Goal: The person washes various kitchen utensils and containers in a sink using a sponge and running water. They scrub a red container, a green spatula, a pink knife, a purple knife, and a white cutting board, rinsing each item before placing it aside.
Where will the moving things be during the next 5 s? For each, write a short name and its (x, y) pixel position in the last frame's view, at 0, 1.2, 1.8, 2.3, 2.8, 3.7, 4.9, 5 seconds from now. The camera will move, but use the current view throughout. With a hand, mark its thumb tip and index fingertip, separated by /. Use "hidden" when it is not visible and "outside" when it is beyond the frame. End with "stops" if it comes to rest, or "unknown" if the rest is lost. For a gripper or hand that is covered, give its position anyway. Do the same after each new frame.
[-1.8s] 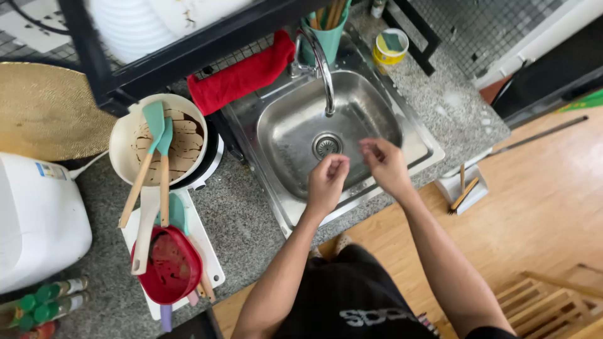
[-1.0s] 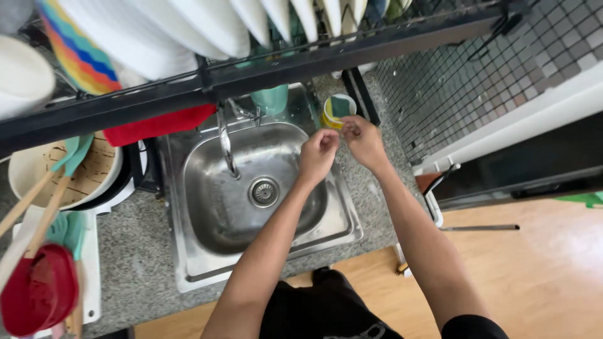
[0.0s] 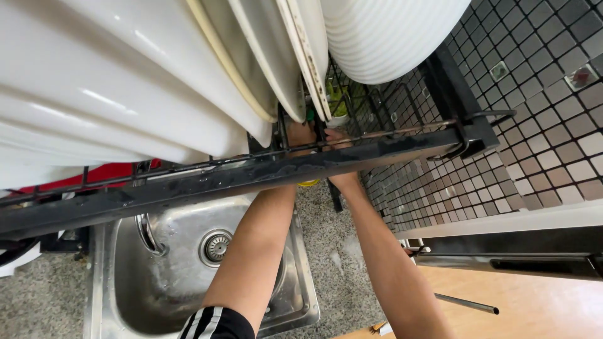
green-capped spice jar: (311, 116) (184, 313) outside outside outside outside outside outside
white cutting board: (5, 333) (5, 333) (5, 333) (5, 333) (5, 333) (5, 333) (5, 333) outside
left hand: (321, 127)/(313, 115) outside outside outside outside outside outside outside
right hand: (325, 148)/(328, 132) outside outside outside outside outside outside outside

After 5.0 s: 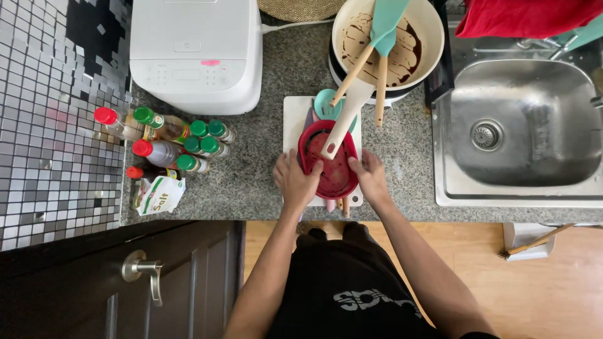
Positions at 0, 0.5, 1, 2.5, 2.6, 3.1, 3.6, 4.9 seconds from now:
red oval container: (329, 160) (334, 166) (348, 180) (530, 170) (537, 161) (522, 131) (499, 133) (495, 108)
white cutting board: (300, 132) (303, 138) (312, 154) (561, 136) (576, 124) (596, 109) (586, 110) outside
purple knife: (310, 121) (310, 204) (324, 219) (491, 205) (493, 193) (470, 153) (453, 123) (439, 119)
pink knife: (331, 204) (340, 211) (355, 226) (558, 222) (561, 209) (535, 158) hidden (518, 133)
teal slotted spoon with wooden handle: (328, 104) (330, 109) (339, 124) (573, 114) (589, 108) (591, 97) (579, 114) (576, 126)
teal solid spoon with wooden handle: (349, 122) (354, 126) (360, 133) (591, 128) outside (595, 115) (569, 134) (546, 150)
left hand: (321, 167)/(292, 150) (320, 165)/(287, 154) (328, 175)/(300, 172) (540, 159)/(484, 137) (551, 144)/(499, 122) (557, 105)/(528, 101) (538, 108)/(525, 88) (504, 99)/(492, 102)
right hand: (351, 160)/(358, 152) (355, 162)/(367, 152) (365, 170)/(365, 168) (587, 170)/(576, 165) (594, 163)/(580, 156) (568, 135)/(554, 134) (529, 141)/(514, 148) outside/(577, 38)

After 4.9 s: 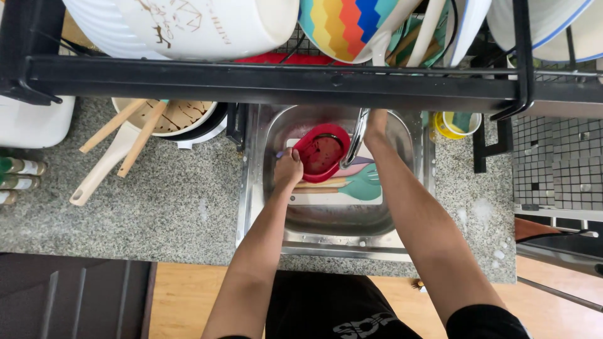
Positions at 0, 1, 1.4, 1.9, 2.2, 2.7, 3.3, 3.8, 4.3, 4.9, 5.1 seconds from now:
teal slotted spoon with wooden handle: (367, 176) (373, 179) (367, 177) (322, 179) (320, 177) (324, 168) (317, 185) (314, 198) (364, 182) stops
left hand: (295, 151)/(293, 152) (329, 194)/(331, 180) (329, 199)/(329, 186) (306, 194)/(307, 193) (287, 215)/(293, 199) (291, 216)/(297, 196) (270, 210)/(280, 202) (307, 210)/(313, 200) (324, 207)/(329, 190) (305, 187)/(307, 181) (274, 197)/(273, 184)
right hand: (382, 90)/(372, 88) (336, 134)/(343, 123) (306, 169)/(312, 181) (323, 177)/(317, 172) (329, 168)/(327, 157) (321, 166)/(326, 153) (331, 186)/(335, 174) (320, 185)/(320, 182) (331, 183)/(334, 184) (313, 186)/(310, 183) (293, 197)/(291, 195)

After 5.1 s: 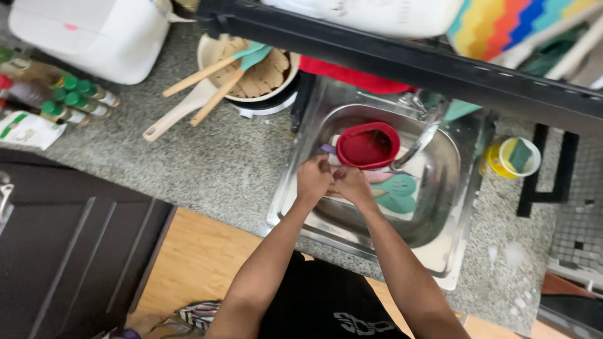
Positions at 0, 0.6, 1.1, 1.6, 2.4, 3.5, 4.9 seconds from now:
teal spatula with wooden handle: (251, 49) (251, 49) (248, 32) (239, 29) (301, 100) (394, 182) (374, 168)
teal serving spoon with wooden handle: (255, 58) (255, 58) (261, 56) (265, 53) (323, 136) (367, 191) (365, 195)
left hand: (324, 168)/(326, 157) (225, 129)/(226, 123) (197, 95)/(186, 74) (210, 87)/(210, 95) (234, 171)/(235, 145) (352, 197)/(354, 180) (352, 170)/(345, 178)
right hand: (338, 176)/(335, 174) (247, 133)/(245, 136) (210, 108)/(217, 101) (199, 109)/(212, 92) (292, 155)/(298, 150) (386, 184)/(383, 184) (379, 154)/(380, 152)

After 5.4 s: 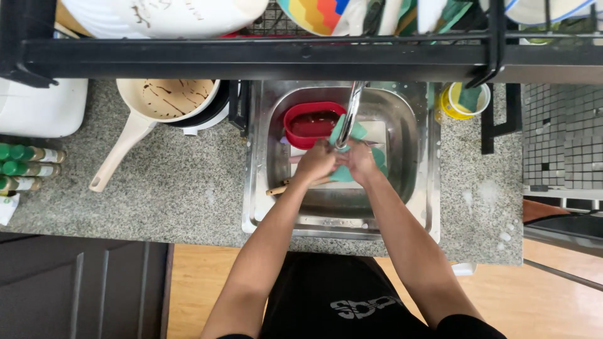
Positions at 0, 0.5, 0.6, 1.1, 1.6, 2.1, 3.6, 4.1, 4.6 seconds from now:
teal spatula with wooden handle: (349, 132) (351, 139) (352, 138) (354, 136) (369, 129) (422, 131) (362, 142) (381, 138) (379, 162)
yellow and green sponge: (469, 97) (469, 97) (469, 97) (469, 97) (469, 97) hidden hidden (381, 148) hidden
left hand: (332, 158)/(325, 146) (333, 146)/(332, 139) (335, 149)/(334, 138) (342, 150)/(338, 136) (360, 142)/(356, 122) (408, 138)/(406, 138) (356, 155)/(352, 158) (372, 166)/(371, 141) (383, 173)/(387, 157)
right hand: (346, 139)/(337, 138) (365, 101)/(371, 82) (362, 95)/(369, 76) (365, 91)/(369, 77) (392, 100)/(392, 85) (470, 97)/(476, 89) (376, 88)/(385, 76) (387, 160)/(386, 139) (400, 143)/(396, 131)

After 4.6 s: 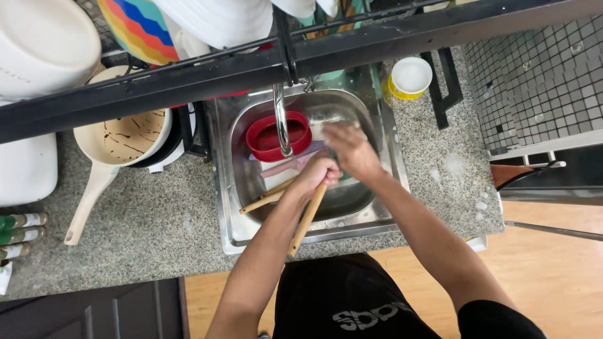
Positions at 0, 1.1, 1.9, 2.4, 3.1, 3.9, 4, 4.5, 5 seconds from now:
teal spatula with wooden handle: (330, 160) (354, 128) (344, 126) (329, 118) (325, 152) (308, 146) (312, 148) (352, 117) (391, 116)
yellow and green sponge: hidden (369, 124) (344, 128) (346, 151) (355, 166) (342, 170) (342, 167) (369, 165) (418, 166)
left hand: (335, 170)/(335, 153) (348, 129)/(337, 107) (337, 104)/(369, 94) (318, 94)/(362, 84) (318, 149)/(343, 126) (295, 131)/(289, 127) (298, 134)/(292, 132) (317, 90)/(323, 94) (387, 136)/(387, 122)
right hand: (339, 139)/(331, 128) (382, 116)/(364, 105) (354, 122)/(350, 100) (344, 160)/(349, 136) (333, 182)/(330, 169) (326, 181)/(347, 154) (318, 171)/(344, 146) (359, 166)/(372, 144) (411, 167)/(413, 152)

